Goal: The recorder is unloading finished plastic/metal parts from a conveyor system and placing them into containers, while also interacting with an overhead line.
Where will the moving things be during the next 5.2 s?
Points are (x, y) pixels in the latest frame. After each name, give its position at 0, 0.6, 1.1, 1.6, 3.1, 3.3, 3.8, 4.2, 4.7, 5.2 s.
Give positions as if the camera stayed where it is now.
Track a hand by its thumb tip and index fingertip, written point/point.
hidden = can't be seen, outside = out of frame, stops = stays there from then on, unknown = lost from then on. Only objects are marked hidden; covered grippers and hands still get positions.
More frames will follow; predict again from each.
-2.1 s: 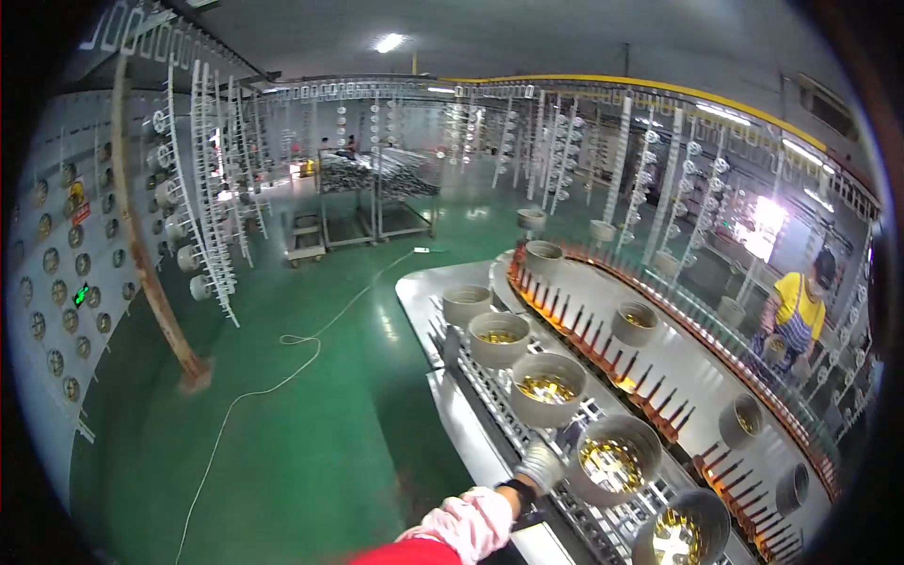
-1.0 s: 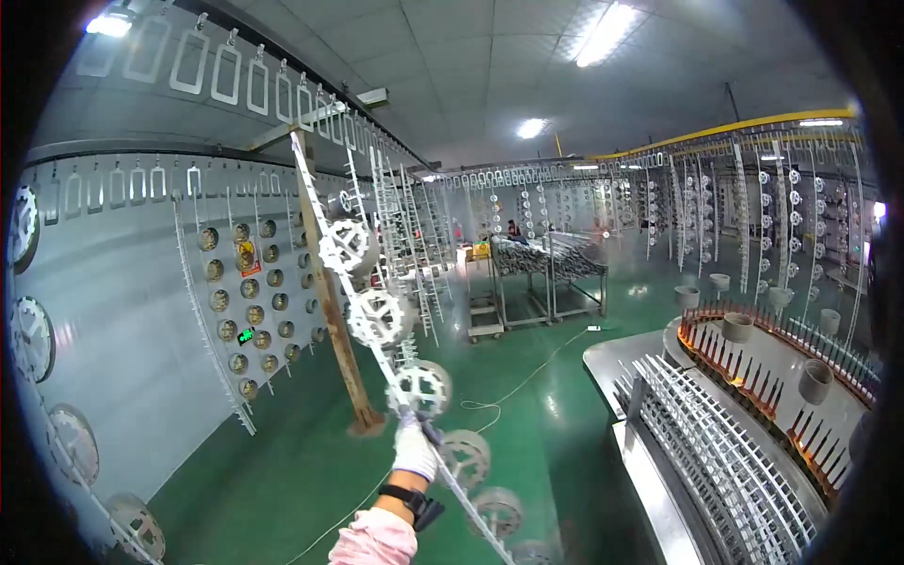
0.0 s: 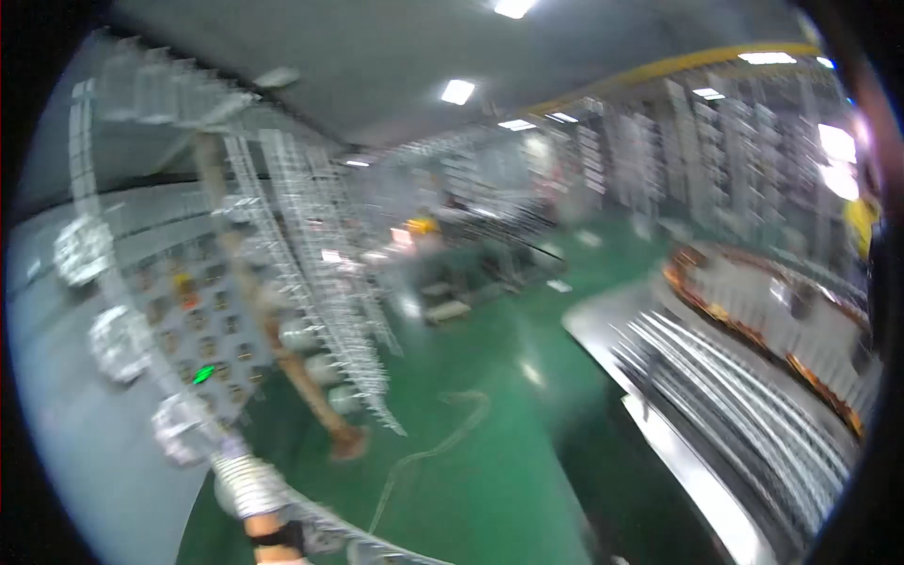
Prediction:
white rack loaded with grey cups: (219, 441) (359, 299) (359, 299) hidden hidden hidden hidden hidden hidden hidden
long white pegged rack: hidden hidden hidden (720, 408) (752, 427) (755, 439) (762, 452) (756, 463) (775, 468) (788, 484)
grey cup with gold insert: hidden hidden hidden (830, 291) (830, 291) (830, 291) (830, 291) (830, 291) (830, 291) (848, 351)
left hand: (253, 440)/(240, 432) (386, 375)/(364, 366) (585, 336)/(584, 327) (647, 351)/(647, 341) (622, 342)/(623, 343) (622, 342)/(621, 342) (634, 347)/(635, 342) (653, 363)/(649, 363) (765, 356)/(764, 357) (830, 393)/(828, 385)
right hand: outside/(612, 561) (651, 498)/(654, 493) (669, 474)/(673, 475) (669, 492)/(674, 496) (790, 477)/(786, 457) (779, 493)/(779, 469) (783, 504)/(781, 482) unknown

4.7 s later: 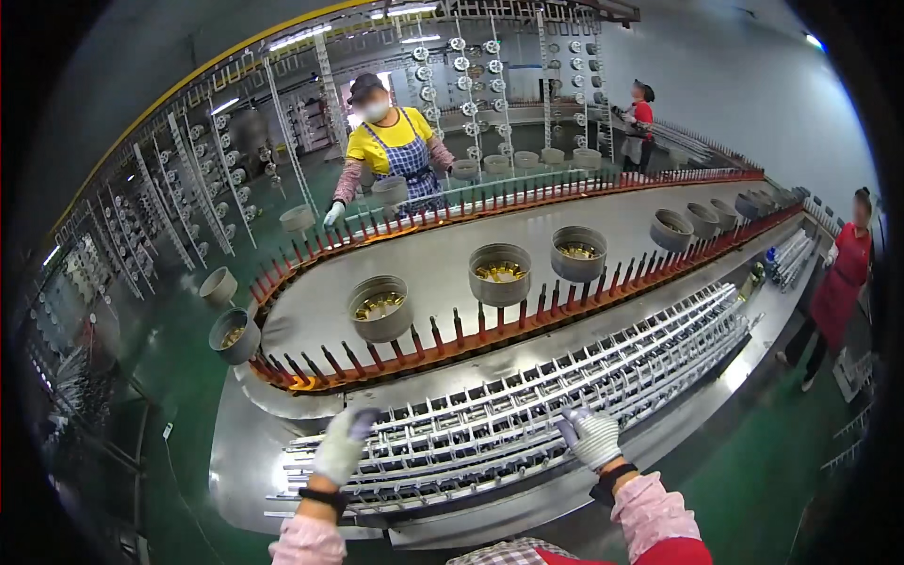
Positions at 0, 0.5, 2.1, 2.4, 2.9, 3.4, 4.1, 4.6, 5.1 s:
long white pegged rack: (516, 453) (545, 430) (551, 431) (551, 435) (553, 447) (551, 450) (553, 445) (560, 431) (591, 423)
grey cup with gold insert: (499, 274) (479, 287) (432, 456) (432, 462) (439, 463) (437, 463) (438, 458) (433, 457) (455, 457)
grey cup with gold insert: (702, 220) (702, 220) (702, 220) (702, 220) (590, 255) (570, 242) (571, 406) (577, 416) (604, 395)
left hand: (373, 417)/(374, 410) (493, 321)/(482, 315) (448, 489)/(448, 473) (456, 492)/(451, 475) (453, 498)/(444, 483) (439, 502)/(435, 488) (450, 487)/(447, 480) (440, 482)/(436, 472) (523, 478)/(515, 470)
right hand: (565, 424)/(569, 415) (579, 411)/(583, 401) (594, 394)/(599, 394) (588, 390)/(594, 392) (586, 295)/(596, 286) (562, 268)/(561, 266) (560, 432)/(552, 430) (542, 435)/(535, 428) (607, 412)/(592, 411)

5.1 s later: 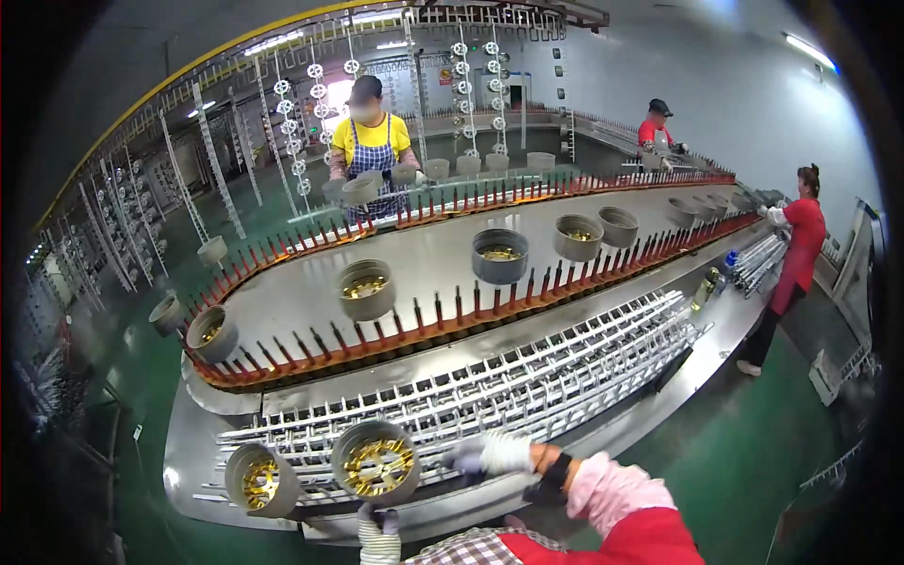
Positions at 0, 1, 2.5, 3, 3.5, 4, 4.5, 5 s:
long white pegged rack: (466, 463) (488, 463) (507, 454) (507, 462) (511, 454) (507, 450) (522, 443) (521, 443)
grey cup with gold insert: (261, 480) (258, 482) (277, 476) (297, 469) (295, 466) (273, 473) (269, 471) (288, 470)
grey cup with gold insert: (376, 462) (377, 461) (420, 446) (425, 437) (431, 430) (412, 445) (407, 446) (449, 437)
grey cup with gold insert: (578, 237) (541, 267) (504, 424) (480, 445) (490, 434) (497, 422) (513, 413) (530, 405)
grey cup with gold insert: (681, 212) (681, 212) (681, 212) (628, 224) (635, 204) (644, 337) (621, 359) (626, 360)
left hand: (378, 512)/(370, 502) (391, 501)/(391, 498) (500, 475)/(492, 468) (485, 481)/(482, 482) (488, 473)/(486, 472) (495, 473)/(488, 463) (505, 448)/(496, 437) (515, 454)/(499, 446)
right hand: (460, 463)/(447, 457) (531, 332)/(526, 327) (576, 377)/(565, 370) (606, 262)/(607, 256) (618, 253)/(612, 250) (578, 411)/(573, 397) (573, 412)/(566, 393) (565, 423)/(557, 408)

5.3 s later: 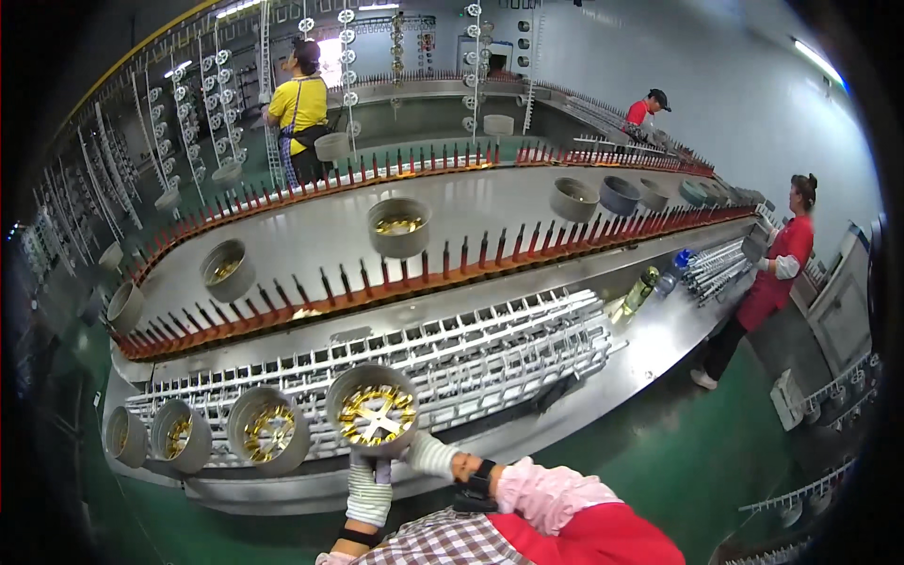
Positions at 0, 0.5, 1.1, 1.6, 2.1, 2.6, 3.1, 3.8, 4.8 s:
long white pegged rack: (332, 446) (336, 463) (352, 459) (369, 447) (362, 438) (359, 439) (355, 440) (349, 431) (367, 462)
grey cup with gold insert: (126, 436) (133, 428) (144, 414) (135, 424) (134, 423) (134, 428) (141, 429) (159, 428) (201, 410)
grey cup with gold insert: (181, 435) (183, 435) (189, 427) (183, 429) (181, 426) (186, 426) (193, 429) (206, 429) (233, 422)
grey cup with gold insert: (373, 410) (370, 415) (379, 405) (376, 403) (375, 394) (382, 397) (394, 396) (390, 402) (387, 420)
blue-grey cup with gold insert: (619, 195) (619, 195) (582, 191) (570, 189) (557, 280) (529, 343) (521, 355) (467, 386) (442, 451)
grey cup with gold insert: hidden hidden hidden hidden hidden (671, 189) (671, 189) (671, 189) (611, 193)
left hand: (383, 461)/(374, 446) (393, 467)/(388, 461) (391, 452)/(379, 438) (396, 447)/(388, 436) (397, 427)/(394, 411) (396, 426)/(389, 413) (397, 442)/(392, 430) (389, 443)/(385, 430) (397, 471)/(391, 469)
right hand: (394, 450)/(384, 436) (585, 240)/(586, 239) (572, 227)/(571, 227) (561, 222)/(553, 229) (552, 344)/(546, 339) (497, 393)/(491, 377) (485, 402)/(478, 389) (583, 334)/(572, 331) (600, 214)/(603, 205)

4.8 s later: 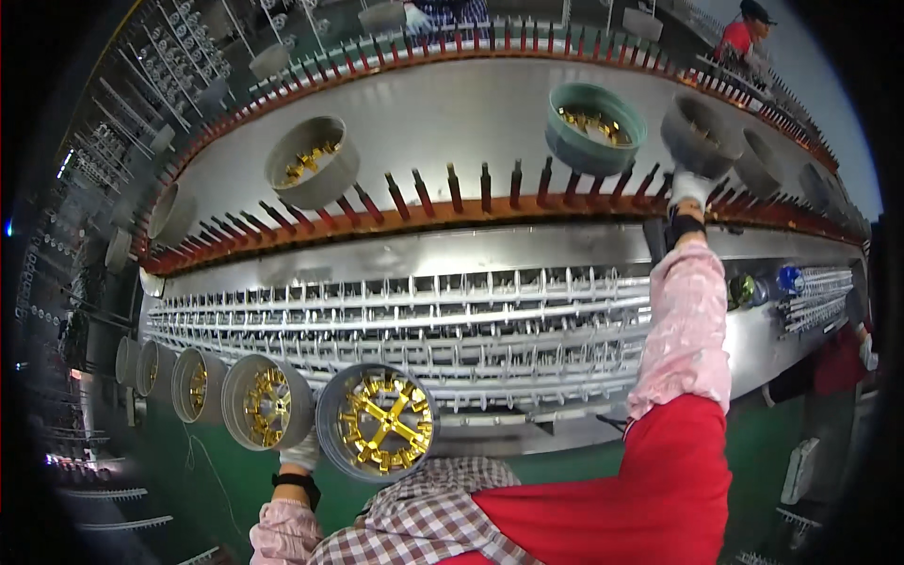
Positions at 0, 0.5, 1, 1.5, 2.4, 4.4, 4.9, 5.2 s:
long white pegged rack: (282, 418) (288, 399) (300, 376) (281, 422) (198, 454) hidden hidden hidden
grey cup with gold insert: (129, 362) (122, 371) (109, 387) (91, 403) hidden hidden hidden hidden
grey cup with gold insert: (155, 370) (153, 371) (147, 377) (137, 387) (85, 457) hidden hidden hidden
grey cup with gold insert: (198, 386) (200, 380) (204, 374) (215, 377) (154, 478) hidden hidden hidden
grey cup with gold insert: (266, 403) (270, 387) (284, 369) (320, 371) (234, 531) hidden hidden hidden
blue-grey cup with gold insert: (376, 421) (385, 390) (407, 363) (389, 433) hidden hidden hidden hidden
grey cup with gold insert: (699, 134) (604, 444) (545, 420) (528, 468) hidden hidden hidden hidden
left hand: (310, 436)/(308, 430) (309, 420)/(309, 410) (317, 416)/(317, 401) (319, 421)/(304, 404) (153, 511)/(157, 490) unknown
right hand: (676, 160)/(684, 148) (562, 390)/(550, 374) (524, 411)/(532, 393) (554, 401)/(554, 395) (373, 510)/(374, 497) (420, 505)/(420, 494) (420, 477)/(426, 468) (381, 460)/(390, 451)

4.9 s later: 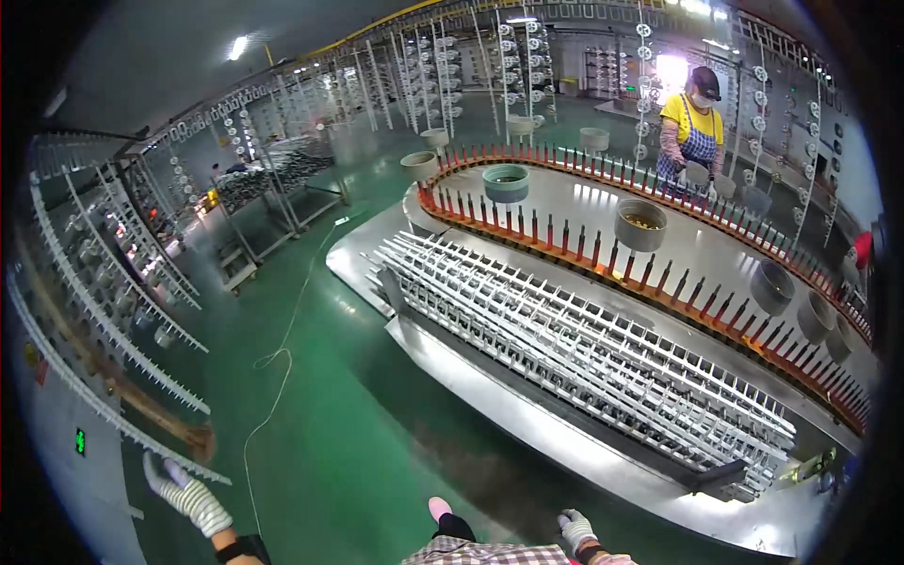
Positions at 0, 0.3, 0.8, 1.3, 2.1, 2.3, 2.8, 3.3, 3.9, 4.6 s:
long white pegged rack: hidden hidden (510, 354) (508, 366) (509, 356) (542, 367) (529, 364) (520, 372) (513, 368) (511, 361)
left hand: (165, 461)/(149, 456) (261, 343)/(255, 331) (358, 277)/(357, 269) (384, 273)/(390, 262) (369, 242)/(375, 239) (358, 242)/(365, 236) (352, 271)/(362, 264) (350, 274)/(359, 270) (380, 266)/(382, 267) (387, 240)/(393, 241)
right hand: (559, 518)/(562, 514) (546, 490)/(551, 487) (509, 450)/(514, 450) (477, 413)/(485, 424) (527, 377)/(523, 371) (574, 378)/(564, 353) (552, 371)/(536, 353) (538, 376)/(526, 358) (547, 368)/(534, 349) (512, 314)/(516, 310)

